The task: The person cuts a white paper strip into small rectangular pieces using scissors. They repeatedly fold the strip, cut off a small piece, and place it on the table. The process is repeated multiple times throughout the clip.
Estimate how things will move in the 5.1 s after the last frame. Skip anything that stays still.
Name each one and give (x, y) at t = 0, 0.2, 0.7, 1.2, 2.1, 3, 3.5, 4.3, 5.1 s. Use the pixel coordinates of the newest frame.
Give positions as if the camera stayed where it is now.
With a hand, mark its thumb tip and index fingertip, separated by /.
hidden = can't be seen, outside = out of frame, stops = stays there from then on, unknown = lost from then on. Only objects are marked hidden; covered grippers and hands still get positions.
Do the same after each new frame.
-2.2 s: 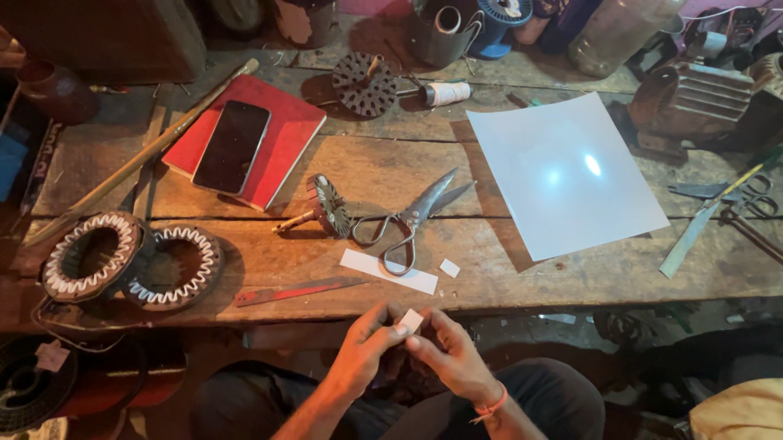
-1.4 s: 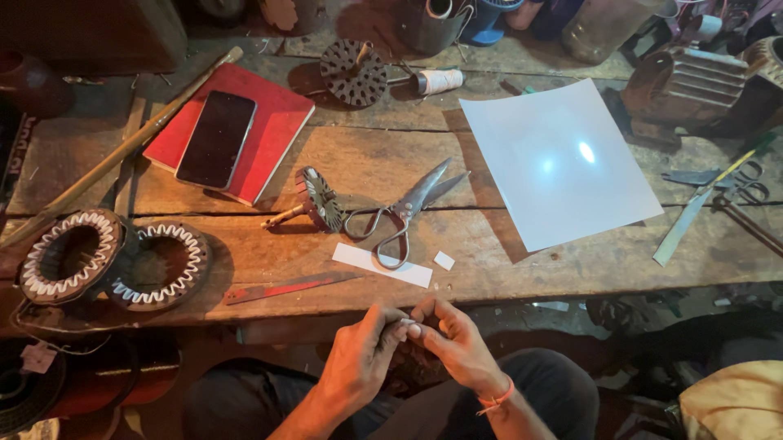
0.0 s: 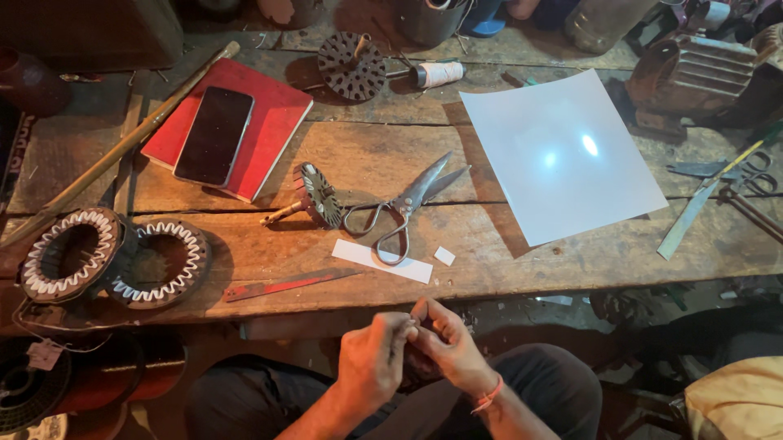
small white paper piece: (412, 324) (408, 325) (406, 330) (412, 323) (396, 297) (363, 285) (364, 287) (353, 295) (358, 282)
red hacksaw blade: (291, 285) (291, 285) (291, 285) (291, 285) (291, 285) (261, 302) (268, 321) (280, 354) (258, 314)
left hand: (406, 323)/(401, 319) (401, 319)/(396, 317) (399, 318)/(398, 332) (399, 322)/(402, 333) (353, 319)/(331, 282) (343, 304)/(349, 295) (341, 300)/(353, 278) (351, 361)/(367, 338) (338, 299)/(347, 288)
right hand: (410, 329)/(417, 333) (406, 334)/(413, 333) (417, 326)/(416, 334) (409, 331)/(415, 340) (405, 303)/(401, 291) (382, 322)/(358, 301) (381, 316)/(365, 295) (383, 327)/(359, 289) (378, 320)/(361, 294)

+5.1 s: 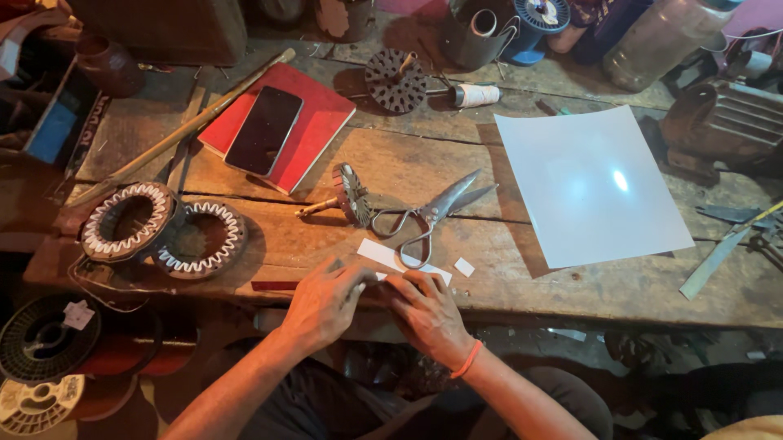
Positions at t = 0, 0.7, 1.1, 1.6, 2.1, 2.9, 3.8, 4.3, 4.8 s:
small white paper piece: (380, 276) (380, 274) (382, 281) (377, 286) (402, 302) (382, 271) hidden hidden hidden
red hacksaw blade: (294, 286) (298, 271) (295, 277) (290, 285) (290, 259) stops
left hand: (361, 289)/(370, 280) (359, 285)/(368, 272) (357, 290)/(373, 271) (345, 317)/(362, 301) (391, 326)/(399, 313) (368, 286)/(375, 256) (334, 197)/(323, 188) (333, 201)/(325, 195) (335, 202)/(329, 196)
right hand: (395, 315)/(382, 288) (399, 318)/(383, 295) (398, 318)/(396, 306) (400, 320)/(381, 282) (408, 299)/(405, 294) (391, 271)/(391, 261) (351, 216)/(359, 200) stops

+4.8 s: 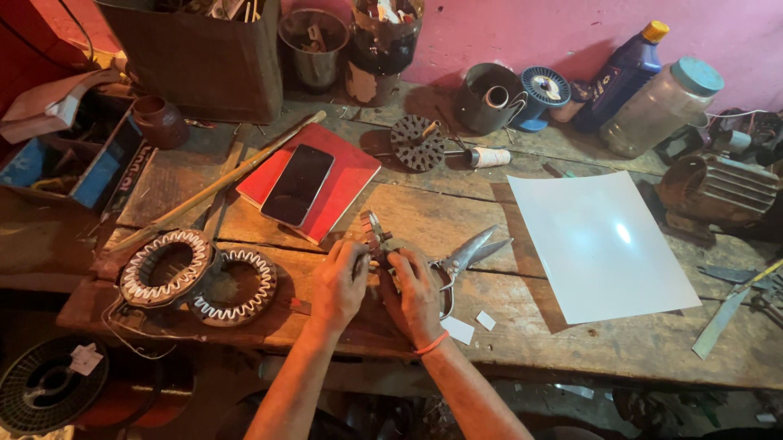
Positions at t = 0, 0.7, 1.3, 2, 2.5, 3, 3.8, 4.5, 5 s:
white paper strip: (449, 326) (449, 326) (449, 326) (449, 326) (449, 326) (449, 326) (449, 326) (593, 321) (471, 337)
small white paper piece: (486, 320) (486, 320) (486, 320) (486, 320) (486, 320) (486, 320) (486, 320) (482, 342) (480, 360)
left hand: (369, 255)/(364, 249) (368, 252)/(354, 218) (366, 255)/(360, 244) (359, 262)/(359, 241) (350, 262)/(352, 244) (355, 270)/(352, 244) (473, 338)/(490, 315) (504, 366)/(504, 327) (481, 381)/(495, 371)
right hand: (383, 272)/(389, 256) (382, 271)/(388, 256) (384, 273)/(386, 244) (386, 273)/(399, 253) (388, 270)/(394, 258) (444, 270)/(443, 260) (479, 369)/(477, 348) (607, 339)/(626, 322) (501, 351)/(494, 342)

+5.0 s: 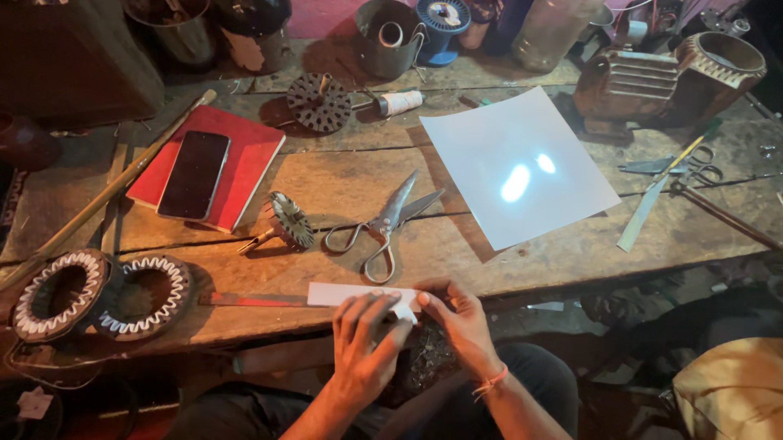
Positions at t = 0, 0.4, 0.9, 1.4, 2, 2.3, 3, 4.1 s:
white paper strip: (362, 296) (354, 300) (346, 313) (342, 315) (341, 314) (341, 314) (343, 312) (410, 254)
small white paper piece: (404, 312) (403, 306) (402, 314) (395, 314) (396, 315) (395, 313) (396, 313) (456, 272)
left hand: (396, 333)/(403, 321) (396, 334)/(406, 314) (393, 314)/(392, 306) (384, 311)/(385, 307) (385, 309)/(390, 307) (385, 309)/(387, 305) (386, 308)/(390, 304) (380, 268)/(372, 242)
right hand: (423, 297)/(419, 290) (421, 303)/(414, 292) (412, 309)/(407, 296) (410, 310)/(399, 297) (409, 309)/(399, 299) (410, 304)/(400, 297) (411, 305)/(400, 298) (461, 278)/(467, 285)

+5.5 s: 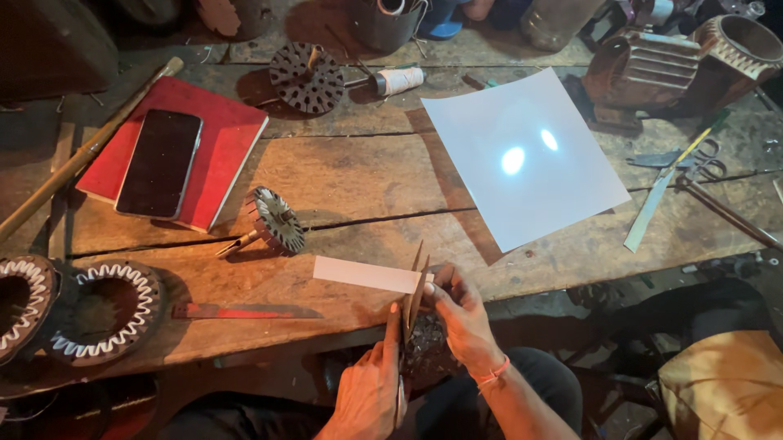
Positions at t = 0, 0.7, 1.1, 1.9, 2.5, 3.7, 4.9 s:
large metal scissors: (409, 315) (407, 311) (405, 314) (323, 290) (322, 291) (386, 323) (407, 327)
small white paper piece: (428, 284) (427, 280) (426, 276) (382, 330) (376, 332) (323, 297) (323, 297)
small white paper piece: hidden hidden hidden (382, 336) (376, 340) (429, 285) (441, 279)
left hand: (395, 378)/(383, 306) (391, 373)/(383, 304) (395, 376)/(385, 304) (372, 343)/(338, 296) (367, 345)/(320, 292) (403, 378)/(384, 317) (392, 379)/(389, 311)
right hand: (428, 286)/(436, 292) (428, 288)/(432, 291) (427, 279)/(433, 287) (390, 340)/(397, 345) (390, 338)/(385, 339) (429, 298)/(442, 270) (441, 292)/(443, 269)

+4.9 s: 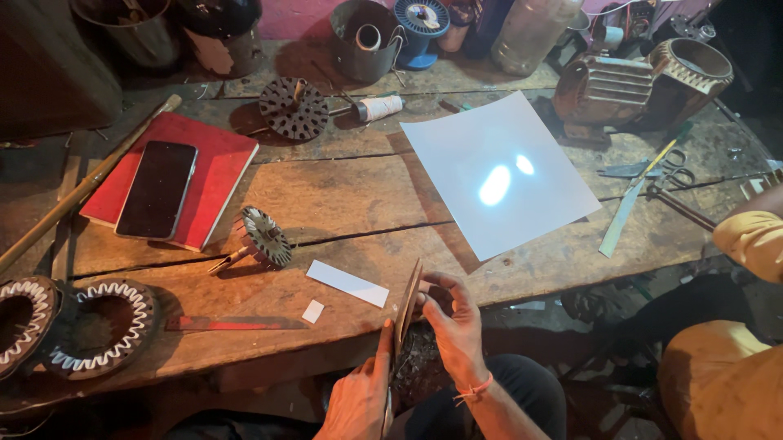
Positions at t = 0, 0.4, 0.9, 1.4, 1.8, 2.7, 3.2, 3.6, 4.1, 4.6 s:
large metal scissors: (399, 340) (402, 340) (370, 274) (370, 241) stops
small white paper piece: (423, 287) (426, 287) (420, 292) (402, 327) (371, 349) (376, 357) (384, 358) (381, 354) (377, 350) (374, 346)
left hand: (383, 388)/(378, 322) (383, 392)/(380, 325) (377, 324)/(360, 267) (392, 345)/(394, 330) (362, 351)/(357, 346) (368, 362)/(367, 359) (368, 365)/(375, 354) (377, 363)/(378, 355) (381, 353)/(375, 347) (363, 341)/(362, 345)
right hand: (423, 300)/(425, 278) (425, 297)/(427, 277) (430, 297)/(428, 274) (409, 320)/(399, 317) (379, 348)/(376, 343) (380, 357)/(386, 362) (384, 361)/(391, 362) (384, 363)/(391, 364) (377, 362)/(382, 362) (379, 354)/(379, 354)

